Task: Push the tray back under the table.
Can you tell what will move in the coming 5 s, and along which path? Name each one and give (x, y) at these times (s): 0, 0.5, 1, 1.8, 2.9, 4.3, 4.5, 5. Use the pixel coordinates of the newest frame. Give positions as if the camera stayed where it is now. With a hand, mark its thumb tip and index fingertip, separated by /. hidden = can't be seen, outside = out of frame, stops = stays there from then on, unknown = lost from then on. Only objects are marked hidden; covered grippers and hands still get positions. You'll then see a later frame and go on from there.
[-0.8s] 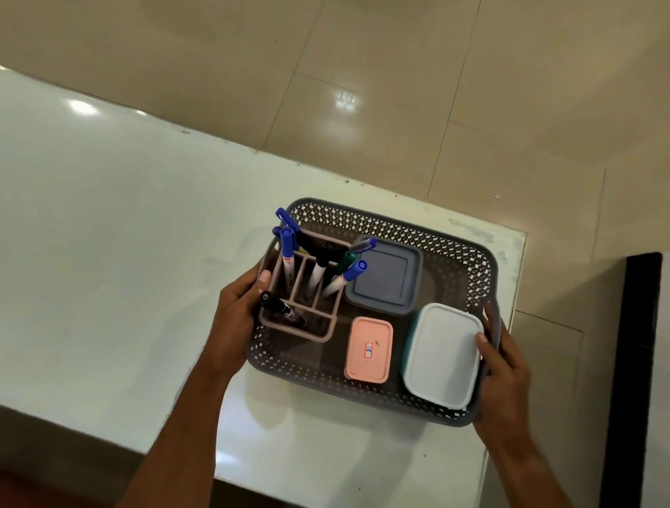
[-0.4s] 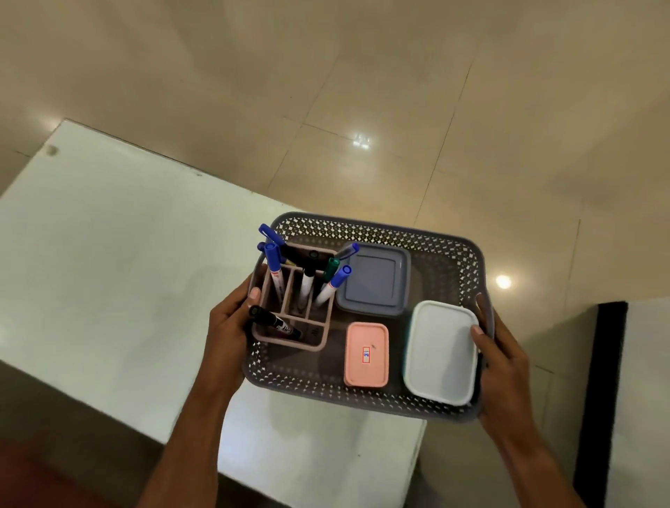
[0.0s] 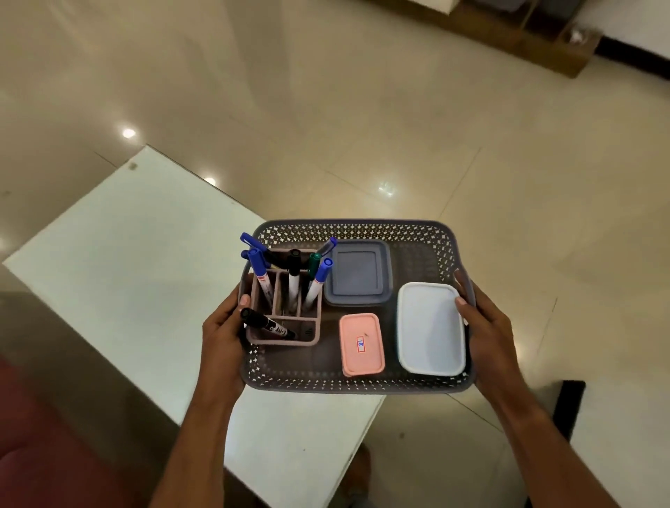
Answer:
grey perforated plastic tray with containers and pens: (357, 306) (396, 267) (477, 157) (371, 51) (281, 64) (370, 218) (365, 236) (340, 293)
left hand: (248, 299)/(257, 278) (228, 282)/(241, 249) (325, 216)/(326, 189) (290, 130)/(275, 119) (376, 129)/(347, 153) (420, 238)/(412, 250) (408, 254)/(398, 259) (391, 248)/(391, 255)
right hand: (458, 300)/(457, 272) (542, 236)/(527, 202) (592, 88)/(568, 66) outside (203, 11)/(174, 10) (331, 194)/(320, 206) (330, 213)/(320, 225) (310, 262)/(305, 270)

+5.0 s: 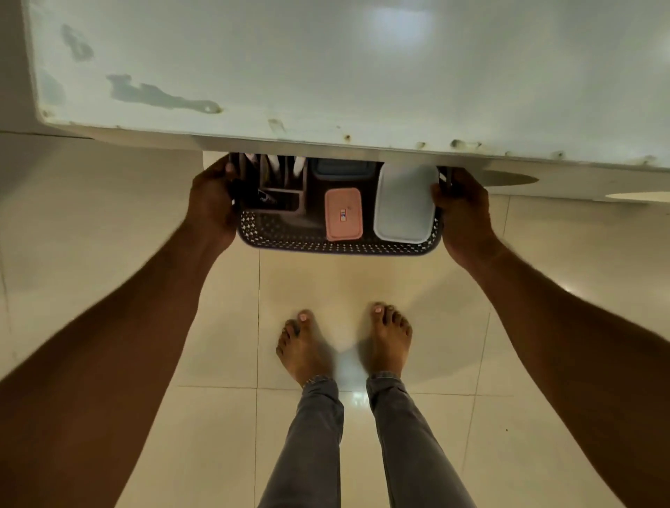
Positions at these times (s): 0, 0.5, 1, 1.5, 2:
left hand: (299, 321)/(295, 310) (305, 322)/(301, 310) (319, 335)/(311, 323) (319, 334)/(312, 322) (295, 312)/(291, 298)
right hand: (423, 211)/(422, 192) (373, 336)/(376, 329) (373, 327)/(379, 316) (373, 334)/(379, 320) (385, 321)/(395, 299)

